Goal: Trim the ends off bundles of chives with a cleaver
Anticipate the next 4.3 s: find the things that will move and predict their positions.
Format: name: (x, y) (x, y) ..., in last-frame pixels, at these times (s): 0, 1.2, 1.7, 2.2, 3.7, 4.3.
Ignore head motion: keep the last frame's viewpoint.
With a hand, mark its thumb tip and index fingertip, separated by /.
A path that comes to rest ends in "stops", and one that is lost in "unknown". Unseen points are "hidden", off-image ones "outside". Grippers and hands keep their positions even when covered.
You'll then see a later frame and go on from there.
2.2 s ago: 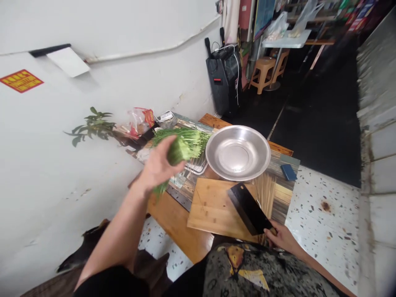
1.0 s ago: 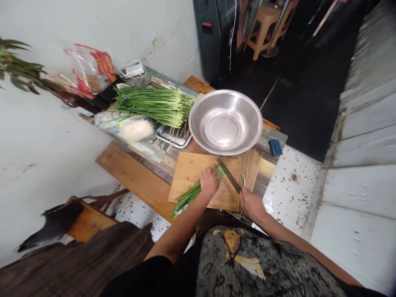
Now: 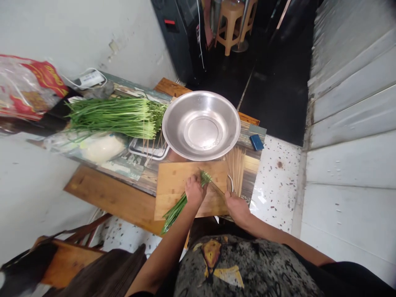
dark cleaver: (216, 187) (215, 182) (192, 198) (191, 197) stops
skewered chive bundle: (186, 198) (185, 197) (186, 197) (187, 195) (198, 179) (198, 179)
bunch of chive leaf tips: hidden hidden hidden hidden (152, 216) (125, 170)
left hand: (207, 183)/(200, 174) (202, 192)/(188, 177) (188, 204)/(180, 193) (184, 205)/(184, 193) (169, 194)/(169, 193) (153, 166)/(156, 164)
right hand: (230, 201)/(227, 199) (231, 199)/(231, 199) (212, 213)/(212, 210) (214, 215)/(211, 208) (208, 207)/(208, 206) (209, 206)/(209, 207)

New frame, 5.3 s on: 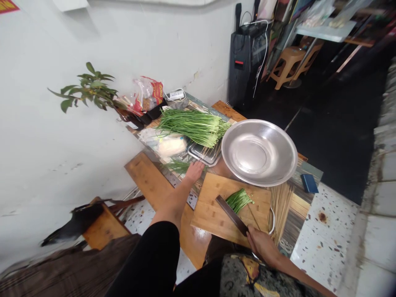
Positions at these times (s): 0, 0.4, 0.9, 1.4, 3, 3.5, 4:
dark cleaver: (233, 215) (232, 215) (235, 214) (240, 214) (256, 208) (278, 218) (275, 223)
bunch of chive leaf tips: (182, 167) (184, 166) (186, 166) (192, 169) stops
left hand: (202, 168)/(204, 166) (204, 168)/(208, 165) (205, 173)/(210, 164) (202, 154)/(205, 147) unknown
right hand: (248, 234)/(248, 236) (248, 233)/(247, 235) (252, 235)/(250, 237) (258, 234)/(254, 235) (274, 235)/(271, 235) (294, 245)/(291, 245) (291, 249)/(288, 249)

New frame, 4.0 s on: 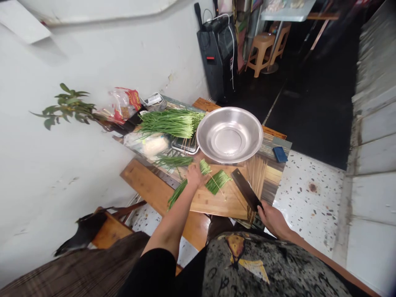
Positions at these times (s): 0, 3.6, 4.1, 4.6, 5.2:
dark cleaver: (246, 190) hidden hidden (257, 173) (290, 198)
large steel bowl: (230, 135) (144, 185) (139, 184) (132, 183) (139, 184)
skewered chive bundle: (217, 181) (217, 181) (217, 181) (217, 181) (227, 179)
left hand: (208, 173)/(199, 162) (145, 192)/(148, 192) unknown

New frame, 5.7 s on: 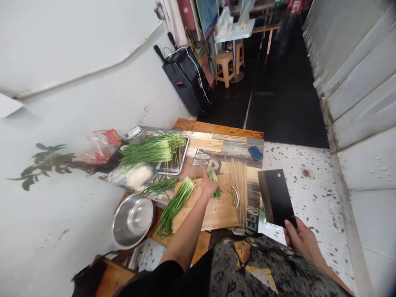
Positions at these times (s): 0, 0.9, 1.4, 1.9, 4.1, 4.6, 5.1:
dark cleaver: (277, 197) (252, 191) (207, 184) (207, 187) (208, 190) (208, 189) (207, 186)
skewered chive bundle: (214, 184) (207, 153) stops
skewered chive bundle: (176, 203) (187, 194) (177, 200) (193, 213) stops
left hand: (218, 180)/(205, 170) (195, 167)/(191, 158) (195, 190)/(186, 178) (210, 193)/(201, 185) (209, 194)/(203, 189) (209, 195)/(204, 191) (209, 194)/(203, 187)
right hand: (283, 221)/(287, 230) (260, 210)/(264, 216) (218, 197)/(219, 197) (219, 200)/(220, 197) (222, 203)/(222, 202) (223, 203)/(222, 203) (217, 199)/(218, 196)

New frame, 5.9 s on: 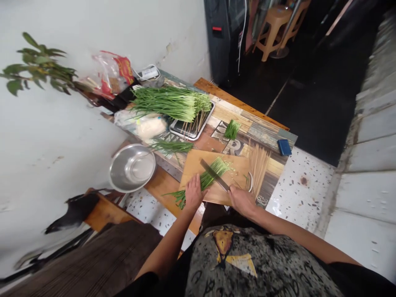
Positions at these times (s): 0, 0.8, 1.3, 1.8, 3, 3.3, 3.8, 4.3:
dark cleaver: (215, 175) (205, 181) (205, 181) hidden (243, 164) (252, 166) (264, 172) (289, 169)
skewered chive bundle: (205, 180) (205, 178) (210, 174) (214, 169) (214, 169) (214, 169) (218, 165) hidden
bunch of chive leaf tips: hidden hidden hidden (184, 198) (167, 147) (166, 147) (173, 148) (173, 148)
left hand: (207, 188)/(199, 174) (205, 186)/(199, 177) (205, 186)/(200, 178) (200, 186)/(200, 181) (187, 146)/(190, 140) (193, 153)/(194, 136) (221, 175)/(215, 160) unknown
right hand: (230, 192)/(231, 193) (224, 202)/(221, 196) (222, 201)/(221, 195) unknown

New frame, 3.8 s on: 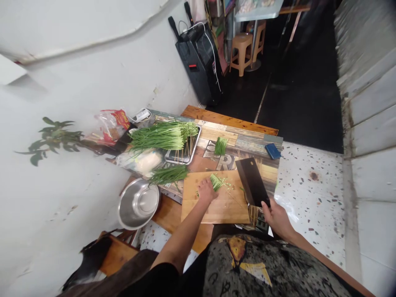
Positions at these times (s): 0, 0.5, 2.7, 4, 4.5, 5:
dark cleaver: (252, 182) (274, 175) (245, 180) (217, 189) (214, 187) (214, 185)
skewered chive bundle: (213, 183) hidden (215, 148) stops
skewered chive bundle: hidden hidden (101, 166) (192, 206) stops
right hand: (262, 203)/(263, 204) (277, 198)/(281, 204) (258, 199)/(259, 200) (232, 202)/(231, 200) (230, 198)/(228, 196) (228, 196)/(227, 195)

